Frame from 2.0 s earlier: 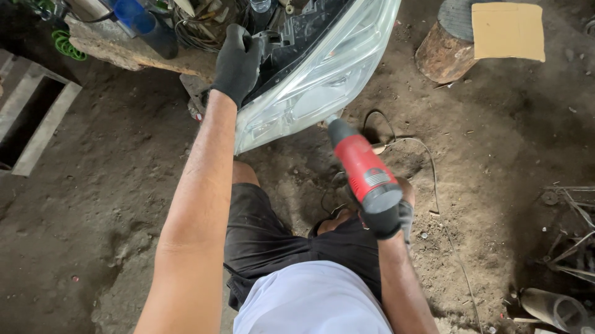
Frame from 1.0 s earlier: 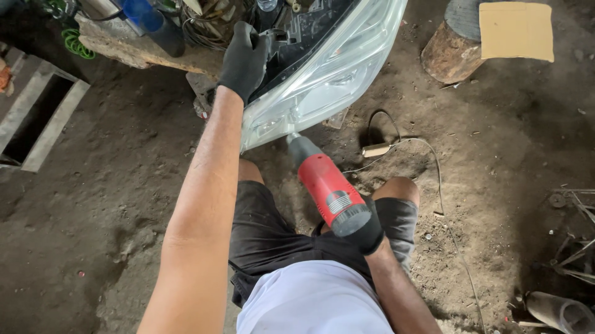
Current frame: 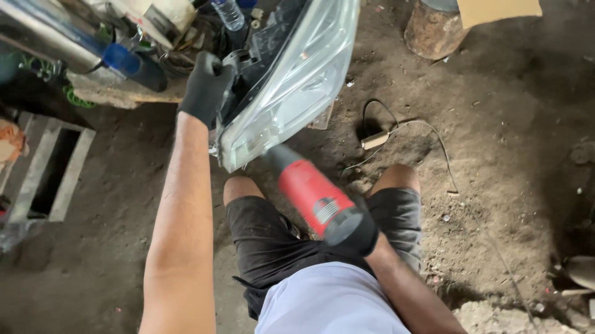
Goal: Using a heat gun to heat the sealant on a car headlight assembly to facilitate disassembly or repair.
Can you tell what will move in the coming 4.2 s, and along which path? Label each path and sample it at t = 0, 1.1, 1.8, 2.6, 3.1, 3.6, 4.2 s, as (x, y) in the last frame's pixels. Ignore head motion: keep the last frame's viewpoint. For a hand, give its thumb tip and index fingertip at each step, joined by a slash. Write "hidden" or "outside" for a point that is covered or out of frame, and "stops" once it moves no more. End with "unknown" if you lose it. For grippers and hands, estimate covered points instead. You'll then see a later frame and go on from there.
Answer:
red and grey heat gun: (311, 193) (362, 156) (363, 168) (350, 192) (354, 170) (358, 133) (432, 28)
car headlight assembly: (290, 74) (299, 74) (294, 72) (295, 71) (298, 71) (305, 79) (307, 82)
left hand: (232, 66)/(217, 65) (231, 73)/(224, 75) (225, 79)/(219, 81) (235, 84)/(223, 86) (242, 84)/(234, 92) (248, 80)/(244, 91) (251, 83)/(242, 94)
right hand: (331, 232)/(327, 216) (383, 168)/(388, 149) (365, 196)/(357, 180) (366, 204)/(352, 193) (374, 205)/(353, 193) (362, 170)/(344, 146) (421, 85)/(417, 49)

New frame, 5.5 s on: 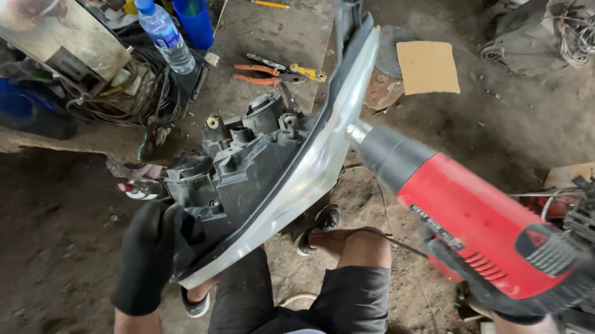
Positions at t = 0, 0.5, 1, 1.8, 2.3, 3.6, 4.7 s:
red and grey heat gun: (474, 223) (467, 219) (504, 133) (501, 157) (463, 173) (395, 199) (317, 272)
car headlight assembly: (274, 172) (275, 177) (276, 174) (267, 184) (265, 186) (256, 185) (245, 170)
left hand: (175, 211)/(174, 206) (178, 210)/(176, 206) (180, 211)/(177, 210) (175, 216)/(169, 226) (175, 212)/(170, 218) (174, 201)/(167, 208) (170, 180)/(165, 192)
right hand: (466, 310)/(466, 267) (580, 253)/(567, 217) (500, 194)/(488, 158) (473, 211)/(471, 160) (442, 232)/(441, 203) (403, 255)/(398, 226) (334, 317)/(313, 269)

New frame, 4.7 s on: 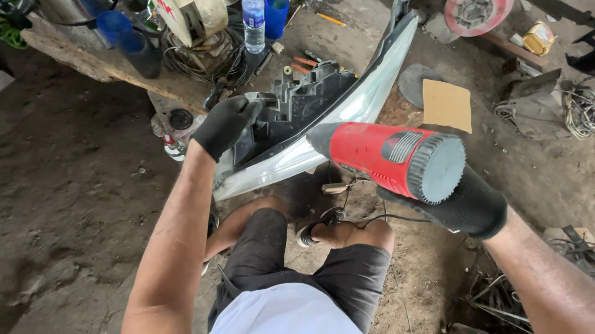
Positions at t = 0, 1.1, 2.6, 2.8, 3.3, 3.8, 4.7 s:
red and grey heat gun: (383, 156) (302, 220) (426, 133) (444, 123) (476, 95) (511, 57) (503, 56)
car headlight assembly: (314, 116) (317, 115) (316, 119) (314, 119) (316, 123) (318, 126) (316, 129)
left hand: (259, 105)/(248, 117) (262, 104)/(251, 113) (260, 109)/(250, 117) (259, 110)/(249, 119) (259, 112)/(250, 122) (255, 118)/(247, 125) (252, 119)/(245, 128)
right hand: (386, 196)/(382, 152) (329, 263)/(316, 212) (410, 170)/(412, 131) (422, 159)/(425, 121) (451, 129)/(454, 104) (484, 86)/(482, 82) (479, 85)/(479, 73)

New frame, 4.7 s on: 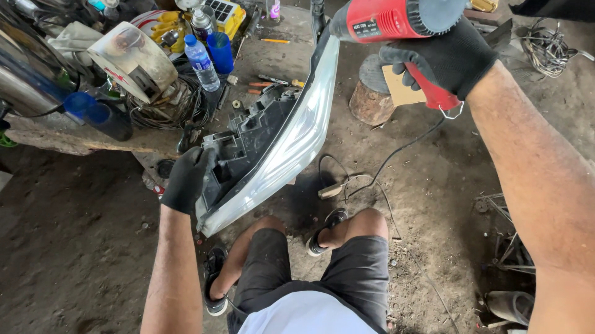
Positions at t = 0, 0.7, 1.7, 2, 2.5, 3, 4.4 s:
red and grey heat gun: (395, 23) (345, 70) (289, 135) (273, 168) (245, 241) (240, 259) (329, 195)
car headlight assembly: (274, 139) (267, 141) (260, 120) (259, 120) (255, 118) (255, 119) (234, 123)
left hand: (210, 151)/(208, 161) (208, 147)/(204, 158) (206, 132)/(205, 144) (201, 128)/(197, 140) (192, 119)/(194, 128) (196, 110)/(191, 118) (173, 109)/(173, 109)
right hand: (385, 56)/(383, 45) (347, 113)/(334, 89) (305, 173)/(290, 144) (289, 202)/(269, 172) (263, 266)/(251, 240) (252, 279)/(243, 260) (321, 206)/(317, 204)

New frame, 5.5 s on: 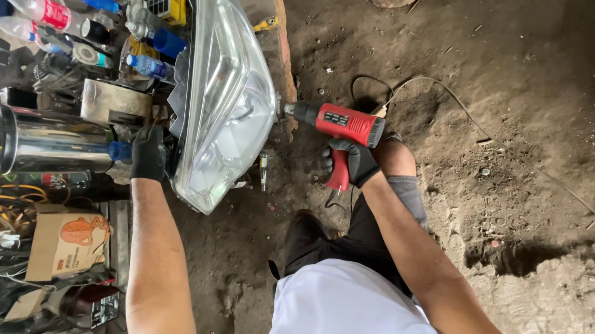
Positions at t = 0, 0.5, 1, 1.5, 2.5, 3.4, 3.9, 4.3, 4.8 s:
red and grey heat gun: (342, 125) (332, 130) (324, 139) (330, 131) (349, 120) (369, 41) (352, 54) (347, 51) (354, 53)
car headlight assembly: (223, 104) (221, 101) (223, 96) (219, 98) (215, 97) (200, 97) (201, 107) (206, 102) (226, 97)
left hand: (160, 134)/(161, 131) (158, 128)/(160, 128) (159, 124)/(160, 118) (157, 120)/(159, 119) (159, 136)/(163, 138) (148, 104)/(154, 109) (105, 65)/(115, 75) (108, 78)/(120, 91) (123, 158)/(145, 153)
right hand: (333, 144)/(330, 143) (325, 149)/(324, 145) (322, 159)/(320, 154) (326, 151)/(324, 148) (343, 142)/(337, 139) (365, 71)/(357, 65) (352, 81)/(348, 77) (346, 77)/(341, 72) (348, 75)/(343, 75)

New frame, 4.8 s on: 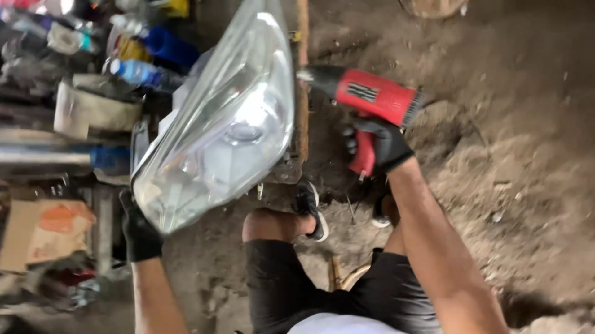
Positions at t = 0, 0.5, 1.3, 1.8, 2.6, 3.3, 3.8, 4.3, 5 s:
red and grey heat gun: (366, 96) (396, 97) (371, 109) (361, 108) (340, 80) (352, 88) (348, 111) (341, 106) (349, 101)
car headlight assembly: (223, 119) (211, 121) (199, 127) (198, 124) (198, 130) (200, 130) (197, 122) (191, 122) (196, 132)
left hand: (107, 190)/(133, 179) (145, 219)/(148, 200) (119, 231)/(136, 200) (108, 215)/(113, 199) (122, 216)/(117, 206) (124, 215)/(131, 210) (117, 193)/(130, 192) (112, 195)/(128, 191) (116, 209)/(131, 201)
right hand: (357, 122)/(352, 118) (383, 124)/(378, 118) (364, 135)/(358, 133) (356, 131)/(347, 123) (332, 107)/(329, 102) (343, 115)/(339, 109) (341, 140)/(339, 133) (335, 134)/(335, 130) (338, 127)/(336, 120)

